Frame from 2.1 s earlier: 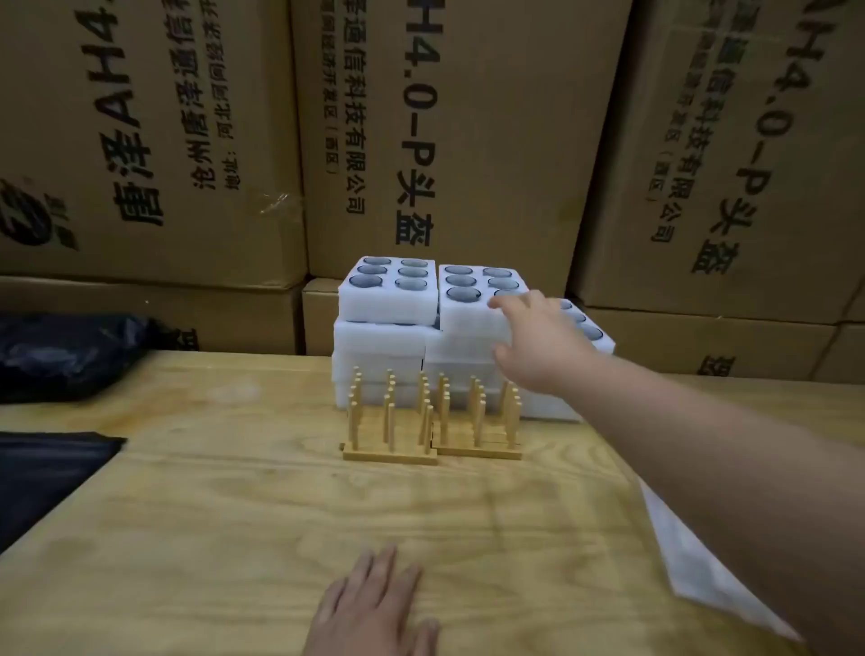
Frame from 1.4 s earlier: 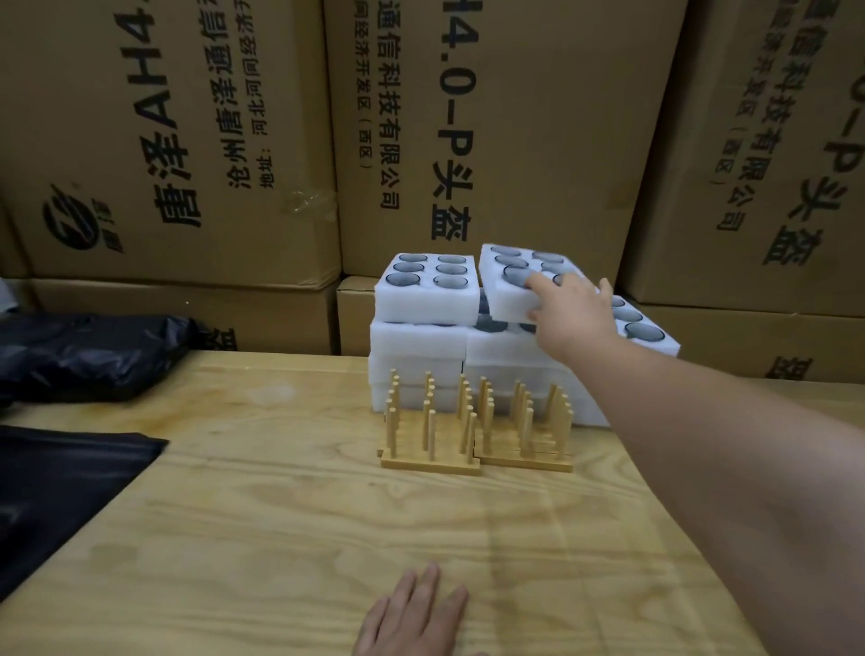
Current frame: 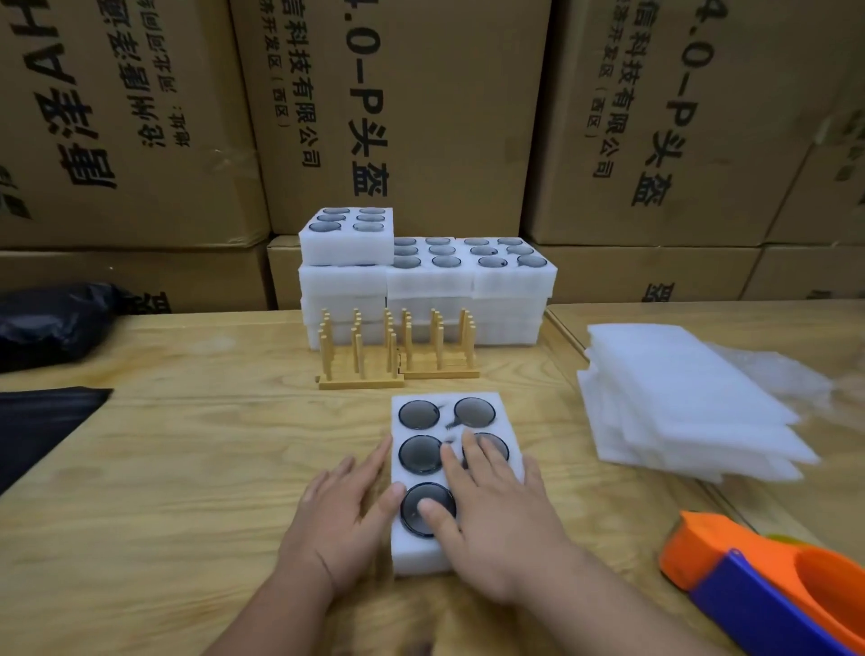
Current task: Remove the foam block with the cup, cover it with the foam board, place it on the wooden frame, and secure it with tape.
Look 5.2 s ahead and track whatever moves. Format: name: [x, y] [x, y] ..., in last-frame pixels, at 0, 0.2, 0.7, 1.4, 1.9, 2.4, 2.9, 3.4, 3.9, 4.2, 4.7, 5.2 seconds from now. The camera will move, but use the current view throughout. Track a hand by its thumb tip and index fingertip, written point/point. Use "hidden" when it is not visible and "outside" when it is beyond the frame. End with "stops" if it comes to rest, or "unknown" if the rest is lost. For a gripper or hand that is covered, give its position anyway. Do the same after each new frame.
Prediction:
white foam block with six glass cups: [453, 476] [456, 478] [456, 478] [456, 478] [462, 500] [465, 516] stops
white foam sheet: [683, 375] [683, 375] [683, 375] [683, 375] [683, 375] [683, 375] [677, 380] [690, 351] [556, 389] [486, 484] [475, 499] [476, 499]
left hand: [395, 485]/[395, 437] [395, 485]/[394, 436] [398, 485]/[394, 443] [393, 485]/[398, 460] [375, 480]/[397, 468] [373, 502]/[391, 502] [377, 504]/[392, 503] [377, 503]/[392, 504] [376, 500]/[389, 505] [372, 495]/[390, 501] [393, 483]/[391, 433] [392, 480]/[394, 445]
right hand: [426, 498]/[446, 438] [442, 472]/[450, 433] [637, 320]/[622, 342] [404, 450]/[412, 411] [408, 443]/[410, 404] [633, 314]/[649, 303] [666, 384]/[728, 380] [691, 333]/[724, 353] [571, 365]/[578, 383] [504, 445]/[514, 462] [536, 414]/[557, 440] [515, 441]/[518, 434]

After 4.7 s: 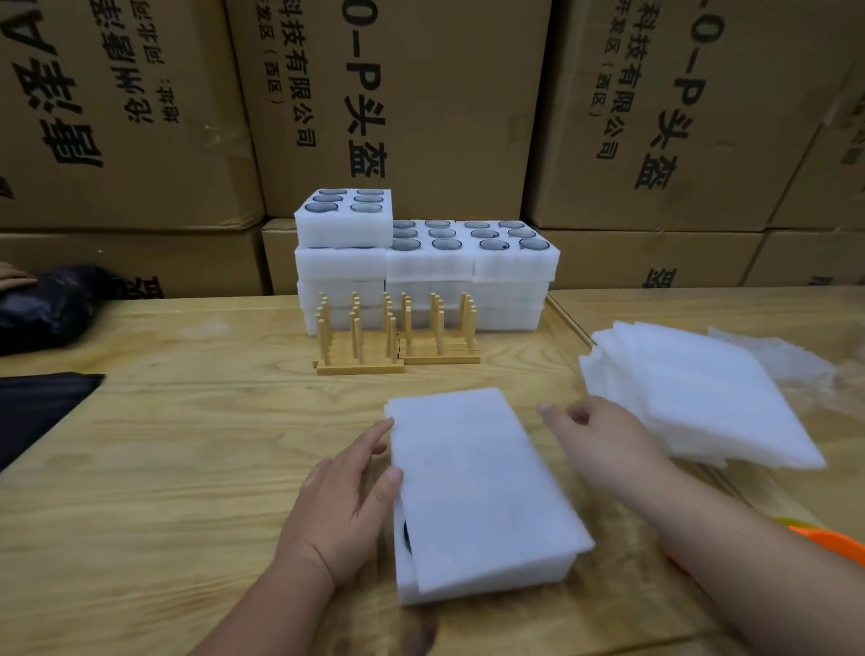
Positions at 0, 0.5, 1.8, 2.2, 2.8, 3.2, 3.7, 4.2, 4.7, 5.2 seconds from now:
wooden frame with three pegs: [358, 354] [358, 354] [358, 354] [355, 353] [345, 337] [377, 332] [456, 431] [446, 440] [454, 447] [450, 448]
left hand: [395, 468]/[392, 418] [395, 465]/[395, 430] [377, 469]/[357, 433] stops
right hand: [541, 398]/[561, 425] [519, 426]/[521, 419] [405, 332]/[399, 336] [368, 326]/[355, 318] [363, 306]/[349, 308] [385, 282]/[397, 291] [493, 378]/[494, 387] [493, 407]/[494, 416] [501, 436]/[506, 439] [459, 450]/[454, 451]

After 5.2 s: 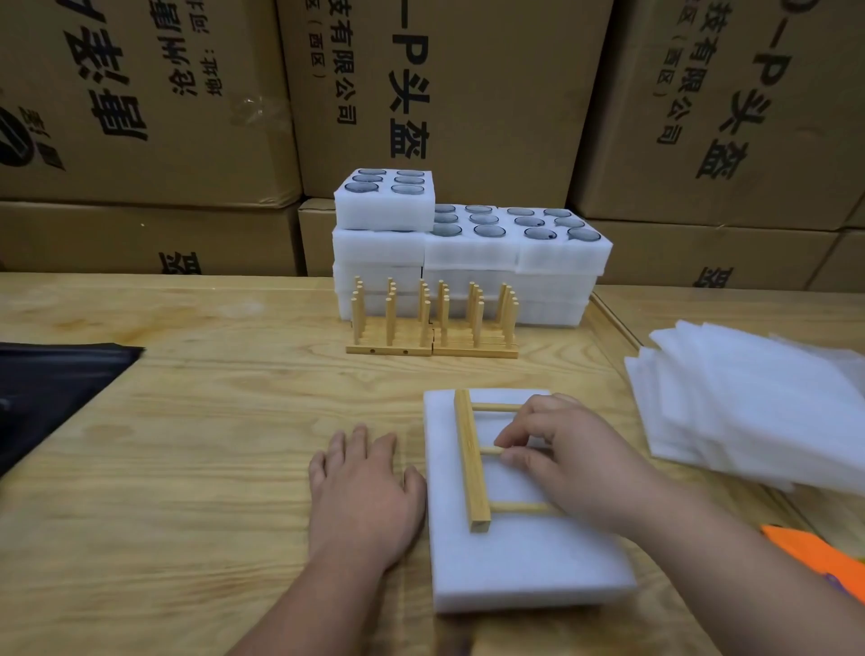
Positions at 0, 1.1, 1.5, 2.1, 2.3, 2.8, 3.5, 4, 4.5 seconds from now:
orange and blue tape dispenser: [824, 565] outside [858, 583] [730, 539] [727, 544] [716, 543] [639, 389] [746, 356] [767, 303]
left hand: [409, 461]/[388, 425] [410, 460]/[388, 427] [431, 392]/[424, 365] [588, 487]/[591, 433] [528, 451]/[541, 409] [495, 387]/[497, 384] [396, 317]/[396, 338] [351, 340]/[366, 377] [399, 288]/[480, 364]
right hand: [502, 453]/[497, 455] outside outside outside/[687, 544] outside/[698, 557] outside/[695, 561] [609, 324]/[664, 371] [724, 301]/[729, 342] [729, 220]/[689, 275]

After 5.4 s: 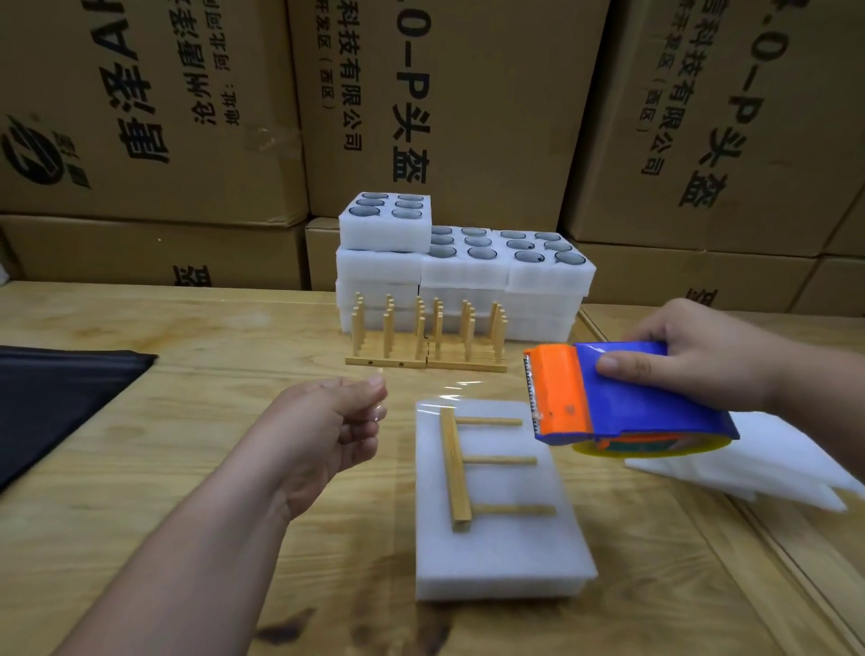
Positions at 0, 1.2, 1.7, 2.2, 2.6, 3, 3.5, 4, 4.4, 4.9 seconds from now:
orange and blue tape dispenser: [626, 399] [585, 415] [586, 431] [595, 446] [688, 450] [655, 456] [693, 449] [707, 454] [623, 466] [592, 464]
left hand: [386, 377]/[381, 399] [407, 484]/[392, 470] [568, 486]/[509, 386] [562, 524]/[506, 403] [562, 529]/[505, 408] [557, 524]/[553, 451] [560, 523]/[559, 448] [557, 523]/[554, 441] [559, 521]/[552, 447] [564, 522]/[555, 450]
right hand: [590, 360]/[653, 388] [532, 384]/[593, 398] [540, 398]/[603, 404] [560, 408]/[611, 417] [642, 402]/[686, 424] [585, 429]/[643, 418] [643, 406]/[695, 419] [635, 413]/[696, 424] [557, 430]/[602, 420] [561, 422]/[563, 421]

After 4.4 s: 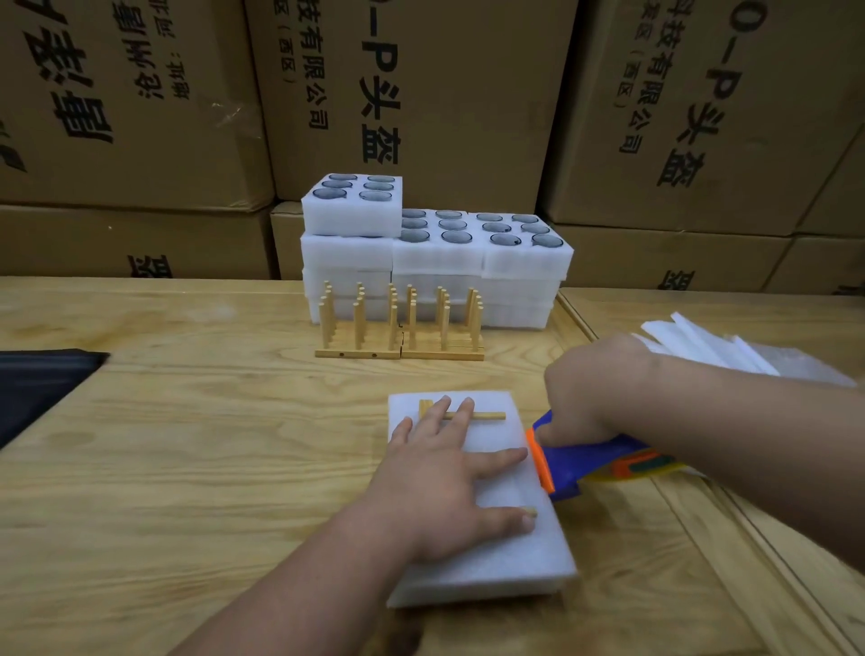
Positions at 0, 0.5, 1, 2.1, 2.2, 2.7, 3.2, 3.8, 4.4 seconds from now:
white foam block with six glass cups: [472, 509] [472, 509] [472, 509] [472, 509] [472, 509] [472, 509] [464, 507] [284, 444] [236, 446]
white foam sheet: [476, 484] [476, 484] [476, 484] [476, 484] [476, 484] [475, 485] [466, 483] [282, 424] [230, 428]
wooden frame with three pegs: [458, 459] [458, 459] [458, 459] [458, 459] [458, 459] [451, 458] [446, 453] [268, 400] [220, 414]
orange and blue tape dispenser: [601, 453] [568, 452] [564, 449] [641, 486] [639, 485] [653, 493] stops
left hand: [534, 518]/[527, 440] [538, 520]/[531, 443] [538, 517]/[532, 446] [534, 496]/[522, 410] [521, 457]/[512, 389] [405, 470]/[412, 447] [417, 467]/[411, 450] [221, 418]/[239, 426] [338, 556]/[334, 427]
right hand: [533, 422]/[579, 410] [537, 413]/[539, 412] [538, 414]/[543, 411] [622, 503]/[657, 488] [635, 482]/[655, 459] [537, 460]/[505, 444] [529, 474]/[502, 447] [350, 430]/[323, 403] [397, 460]/[418, 414]

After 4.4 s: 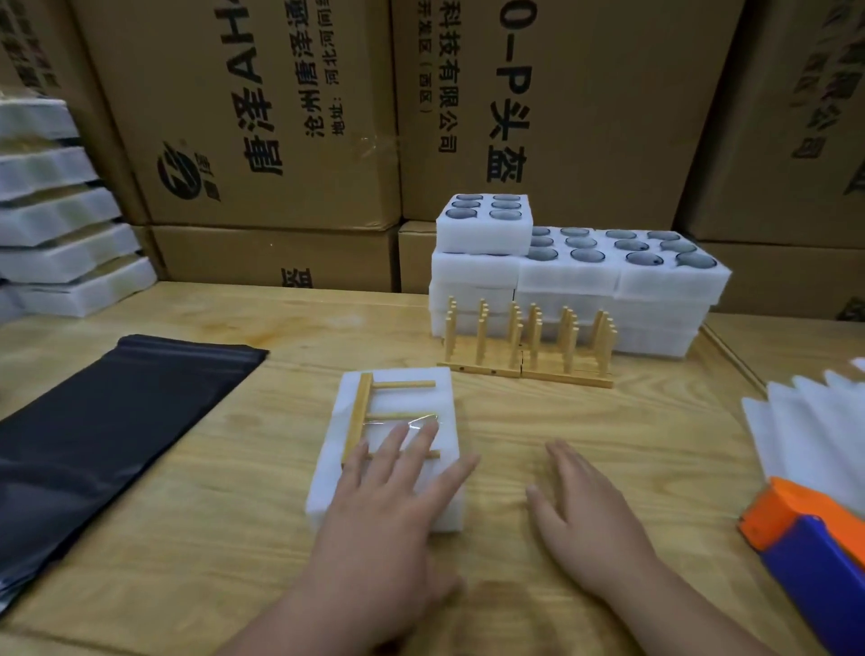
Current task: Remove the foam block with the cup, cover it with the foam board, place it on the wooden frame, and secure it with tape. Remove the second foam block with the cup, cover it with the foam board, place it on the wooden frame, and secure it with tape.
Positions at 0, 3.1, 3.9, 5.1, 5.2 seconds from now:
white foam block with six glass cups: [389, 449] [411, 307] stops
white foam sheet: [391, 433] [416, 293] stops
wooden frame with three pegs: [377, 418] hidden [410, 283] stops
white foam block with six glass cups: [484, 223] [500, 237] [572, 502] [554, 503] [554, 503]
left hand: [478, 574]/[479, 443] [503, 307]/[518, 274] [609, 609]/[593, 523] [479, 471]/[488, 440] [480, 472]/[491, 440]
right hand: [526, 484]/[546, 439] [511, 463]/[534, 425] [643, 479]/[626, 453] [852, 356]/[820, 354] outside

